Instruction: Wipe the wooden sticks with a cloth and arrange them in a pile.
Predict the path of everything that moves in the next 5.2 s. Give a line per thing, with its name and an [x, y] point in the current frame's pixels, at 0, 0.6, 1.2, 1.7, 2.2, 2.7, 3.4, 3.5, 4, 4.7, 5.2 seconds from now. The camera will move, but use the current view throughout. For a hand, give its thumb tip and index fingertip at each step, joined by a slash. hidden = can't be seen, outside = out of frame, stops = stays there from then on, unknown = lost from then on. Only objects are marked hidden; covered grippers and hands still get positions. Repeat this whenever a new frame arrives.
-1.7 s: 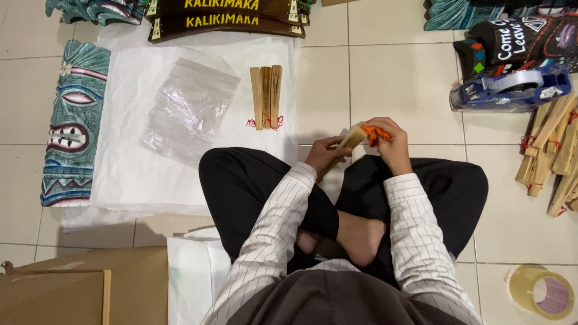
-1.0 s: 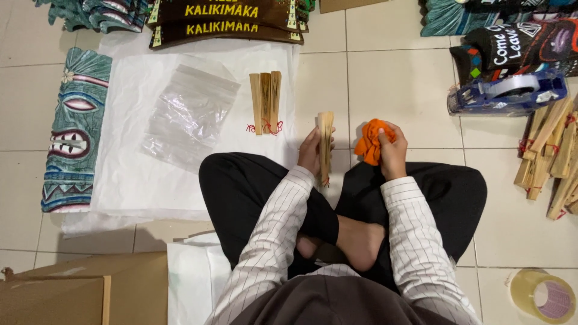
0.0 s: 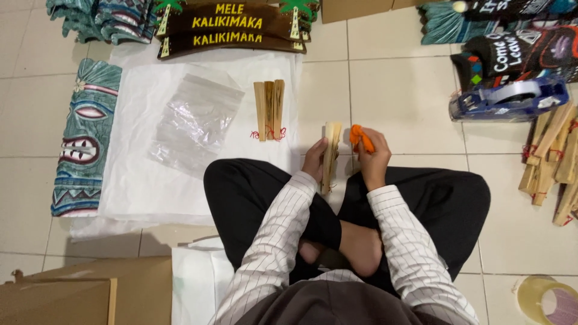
wooden stick bundle with red string: [330, 156] [326, 154] [323, 152] [319, 148] [331, 148] [331, 145] [330, 146] [331, 146] [336, 149] [317, 138] [312, 139]
orange cloth: [360, 138] [346, 146] [344, 149] [349, 146] [376, 136] [366, 136] [361, 140] [364, 140] [348, 141] [342, 166] [343, 169]
left hand: [327, 139]/[330, 137] [320, 137]/[324, 133] [315, 135]/[322, 132] [310, 132]/[326, 132] [327, 146]/[332, 141] [324, 132]/[344, 143] [325, 137]/[337, 138] [327, 137]/[337, 139] [335, 141]/[337, 145] [309, 130]/[325, 135] [307, 131]/[317, 136]
right hand: [360, 137]/[361, 129] [345, 147]/[344, 141] [343, 149]/[340, 143] [346, 148]/[345, 138] [374, 132]/[379, 122] [366, 139]/[364, 127] [358, 135]/[364, 125] [363, 133]/[371, 124] [348, 146]/[342, 135] [346, 177]/[335, 161] [351, 174]/[334, 168]

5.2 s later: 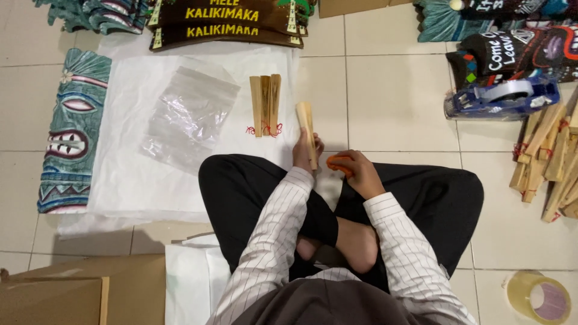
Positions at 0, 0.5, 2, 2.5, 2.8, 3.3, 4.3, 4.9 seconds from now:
wooden stick bundle with red string: [308, 135] [316, 134] [337, 146] [342, 145] [352, 148] [349, 141] [341, 135] [348, 139]
orange cloth: [340, 164] [354, 152] [354, 137] [381, 129] [380, 129] [394, 128] [386, 135] [369, 140]
left hand: [303, 127]/[313, 132] [311, 128]/[311, 123] [338, 139]/[338, 138] [341, 144]/[342, 141] [348, 152]/[349, 146] [348, 153]/[341, 139] [340, 146]/[334, 131] [343, 150]/[343, 135]
right hand: [347, 170]/[330, 164] [356, 156]/[346, 144] [353, 140]/[344, 132] [383, 130]/[376, 119] [381, 131]/[370, 122] [392, 124]/[390, 115] [387, 134]/[381, 124] [376, 126]/[370, 121]

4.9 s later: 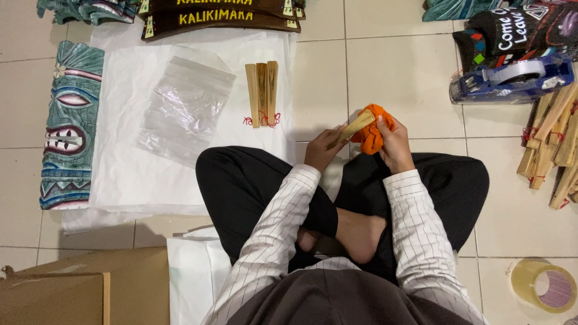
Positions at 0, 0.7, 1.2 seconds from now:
left hand: [345, 141]/[345, 124] [352, 147]/[350, 134] [341, 132]/[345, 137]
right hand: [379, 114]/[373, 109] [360, 119]/[359, 108] [374, 110]/[367, 106]

